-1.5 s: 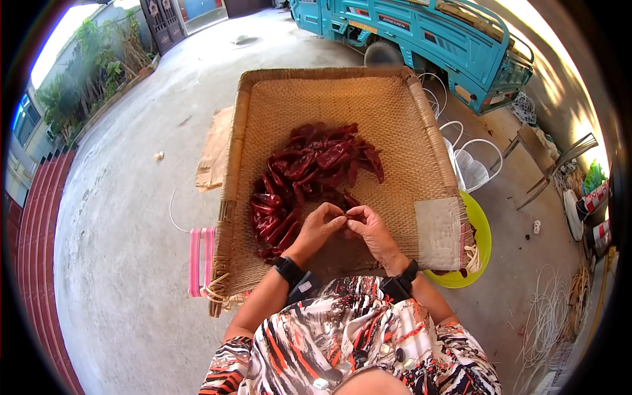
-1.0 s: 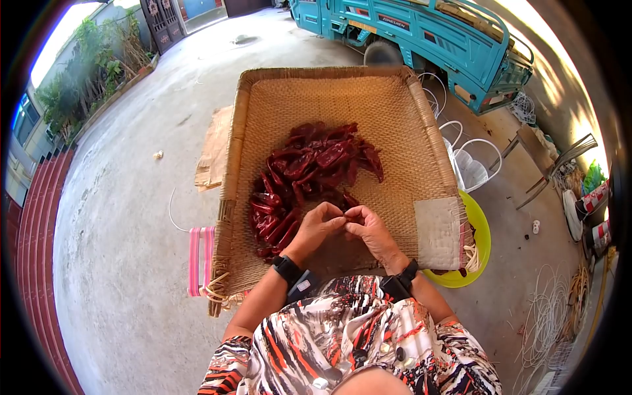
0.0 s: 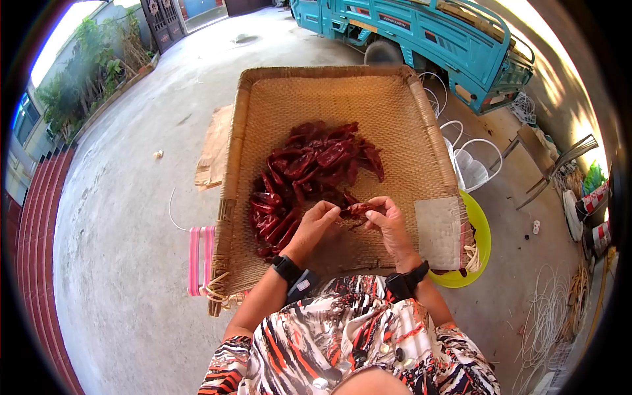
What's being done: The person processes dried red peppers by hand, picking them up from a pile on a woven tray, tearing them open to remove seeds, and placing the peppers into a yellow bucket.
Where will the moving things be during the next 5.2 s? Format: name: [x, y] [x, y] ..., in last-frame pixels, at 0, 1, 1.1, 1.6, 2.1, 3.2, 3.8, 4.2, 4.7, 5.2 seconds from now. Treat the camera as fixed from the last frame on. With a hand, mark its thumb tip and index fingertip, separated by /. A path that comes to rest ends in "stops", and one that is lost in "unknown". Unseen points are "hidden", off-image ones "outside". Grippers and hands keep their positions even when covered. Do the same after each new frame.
dried red pepper: [361, 209] [419, 194] [410, 197] [393, 206] [391, 209] hidden hidden hidden hidden hidden
dried red pepper: [350, 198] [350, 198] [350, 198] [350, 198] [350, 198] [358, 204] [351, 211] [347, 216] [472, 187] hidden
left hand: [337, 208]/[339, 212] [341, 220]/[340, 218] [341, 221]/[340, 218] [341, 222]/[340, 219] [339, 223]/[339, 219] [334, 215]/[333, 208] [343, 214]/[343, 205] [335, 208]/[341, 213] [336, 207]/[338, 208] [344, 235]/[347, 228]
right hand: [369, 213]/[371, 203] [417, 195]/[419, 189] [413, 199]/[415, 194] [400, 207]/[400, 201] [396, 208]/[392, 202] [358, 214]/[360, 200] [344, 219]/[343, 211] [344, 224]/[340, 220] [476, 190]/[470, 186] [386, 186]/[388, 176]

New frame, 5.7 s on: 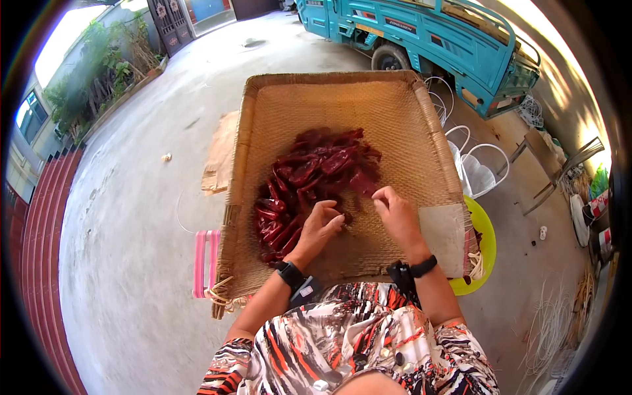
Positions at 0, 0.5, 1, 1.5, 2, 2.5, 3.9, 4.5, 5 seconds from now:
dried red pepper: [363, 185] [338, 228] [463, 185] hidden hidden hidden hidden hidden hidden
dried red pepper: hidden hidden hidden hidden [362, 177] [344, 221] hidden hidden hidden
left hand: [340, 216]/[337, 205] [327, 206]/[339, 219] [319, 203]/[330, 210] [332, 210]/[338, 215] [336, 213]/[340, 216] [337, 212]/[342, 216] [351, 228]/[353, 234] [344, 218]/[347, 222] [345, 222]/[347, 224]
right hand: [376, 202]/[378, 199] [350, 236]/[345, 226] [454, 197]/[448, 195] [428, 190]/[421, 187] [359, 192]/[362, 183] [352, 231]/[348, 229] [388, 183]/[386, 172] [352, 195]/[352, 189] [349, 188]/[347, 178]

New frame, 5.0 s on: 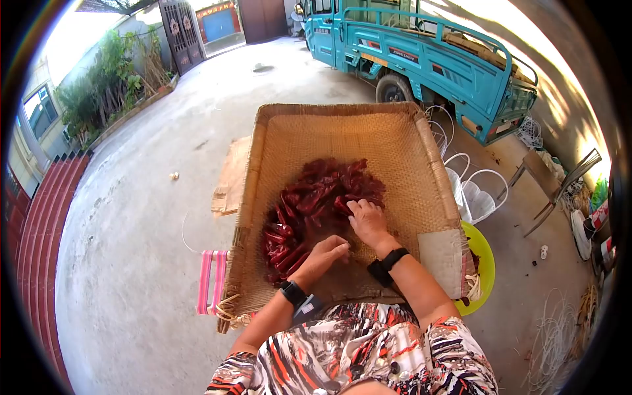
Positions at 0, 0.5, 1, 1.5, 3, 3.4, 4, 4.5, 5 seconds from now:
dried red pepper: [344, 204] [341, 235] [349, 238] hidden hidden hidden hidden hidden hidden
dried red pepper: hidden hidden hidden [355, 238] [453, 201] hidden hidden hidden hidden
dried red pepper: hidden hidden hidden [365, 234] [365, 234] [365, 234] [371, 232] [403, 221] hidden
left hand: [347, 247]/[349, 248] [340, 236]/[342, 237] [338, 234]/[344, 234] [338, 240]/[341, 236] [338, 242]/[340, 243] [338, 243]/[340, 244] [362, 239]/[362, 241] [358, 243]/[361, 243] [336, 236]/[337, 223]
right hand: [352, 216]/[350, 206] [347, 246]/[346, 240] [356, 243]/[355, 240] [463, 213]/[451, 209] [459, 210]/[450, 208] [374, 227]/[373, 217] [365, 230]/[365, 231] [410, 218]/[406, 217] [396, 217]/[392, 214]

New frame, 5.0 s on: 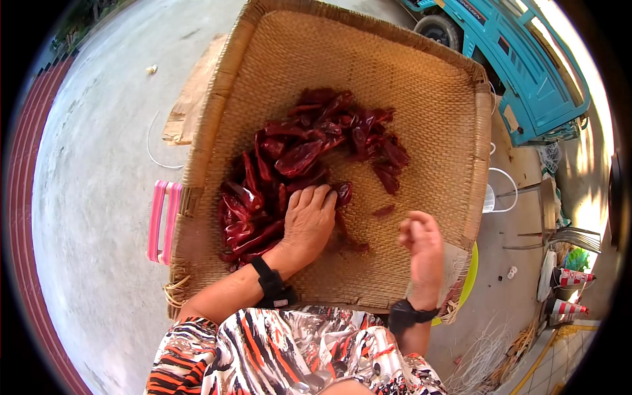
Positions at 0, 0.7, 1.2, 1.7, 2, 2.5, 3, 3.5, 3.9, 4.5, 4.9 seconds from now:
dried red pepper: [341, 194] [362, 218] hidden hidden hidden hidden hidden hidden hidden hidden hidden
dried red pepper: hidden hidden hidden [352, 227] [415, 208] hidden hidden hidden hidden hidden hidden
dried red pepper: hidden hidden hidden hidden hidden hidden [361, 224] [412, 217] [488, 273] hidden hidden
small red pepper scrap: hidden hidden hidden hidden hidden hidden hidden hidden [350, 252] [357, 243] [483, 249]
left hand: [327, 209]/[334, 193] [332, 214]/[339, 198] [312, 201]/[301, 173] [339, 222]/[341, 202] [326, 210]/[324, 186] [310, 193]/[309, 182] [342, 226]/[340, 224] [348, 230]/[348, 215] [337, 250]/[339, 237] [349, 248]/[348, 241] [342, 241]/[350, 228]
right hand: [417, 222]/[411, 212] [382, 219]/[377, 214] [486, 257]/[479, 247] [365, 217]/[357, 216] [424, 221]/[418, 213] [481, 261]/[478, 253] [376, 223]/[370, 214] [428, 234]/[423, 226] [492, 273]/[490, 264] [362, 246]/[358, 236] [476, 256]/[476, 248]

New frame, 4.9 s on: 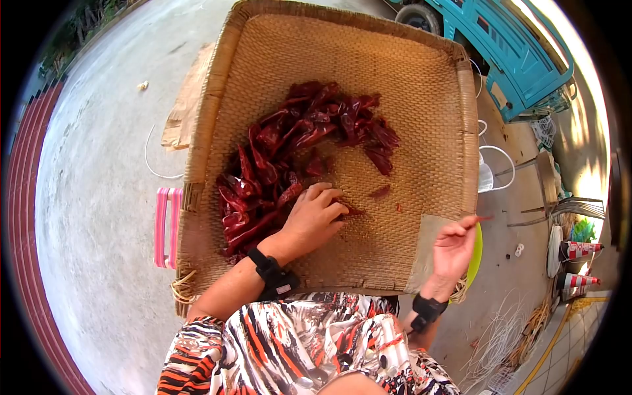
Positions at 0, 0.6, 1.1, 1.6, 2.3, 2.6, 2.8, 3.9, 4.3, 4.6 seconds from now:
small red pepper piece: [379, 192] [379, 192] [379, 192] [379, 192] [390, 202] [355, 215] [362, 224] [351, 209] [487, 225] hidden
left hand: [340, 223]/[346, 210] [339, 220]/[340, 213] [341, 211]/[340, 202] [338, 222]/[343, 215] [341, 216]/[344, 209] [348, 228]/[350, 214] [349, 234]/[354, 218] [340, 215]/[341, 202] [326, 199]/[325, 176] [324, 198]/[320, 184]
right hand: [476, 226]/[475, 217] [359, 218]/[359, 208] [373, 217]/[368, 215] [479, 226]/[472, 216] [381, 201]/[384, 196] [367, 208]/[367, 204] [372, 213]/[373, 210] [359, 214]/[358, 209] [491, 230]/[487, 222] [446, 216]/[442, 210]

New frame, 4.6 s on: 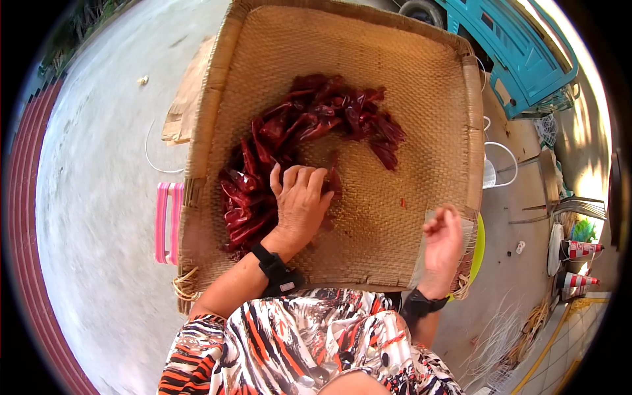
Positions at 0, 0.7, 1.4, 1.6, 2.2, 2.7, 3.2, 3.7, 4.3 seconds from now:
dried red pepper: [334, 184] [344, 189] [359, 195] [356, 209] hidden hidden hidden hidden hidden
dried red pepper: [384, 154] [384, 154] [384, 154] [384, 154] [384, 154] [384, 151] [351, 184] [495, 206] hidden
dried red pepper: hidden hidden hidden hidden hidden [397, 128] [397, 128] [397, 128] [383, 122]
left hand: [328, 193]/[324, 179] [329, 200]/[334, 187] [342, 203]/[342, 197] [343, 208]/[346, 201] [331, 198]/[331, 186] [335, 198]/[334, 192] [341, 198]/[338, 188] [341, 204]/[344, 189] [337, 205]/[341, 191]
right hand: [450, 213]/[447, 207] [349, 203]/[351, 178] [352, 203]/[351, 196] [361, 203]/[360, 200] [462, 199]/[470, 190] [381, 160]/[384, 145] [358, 185]/[357, 177] [499, 212]/[508, 206] [394, 133]/[393, 110]

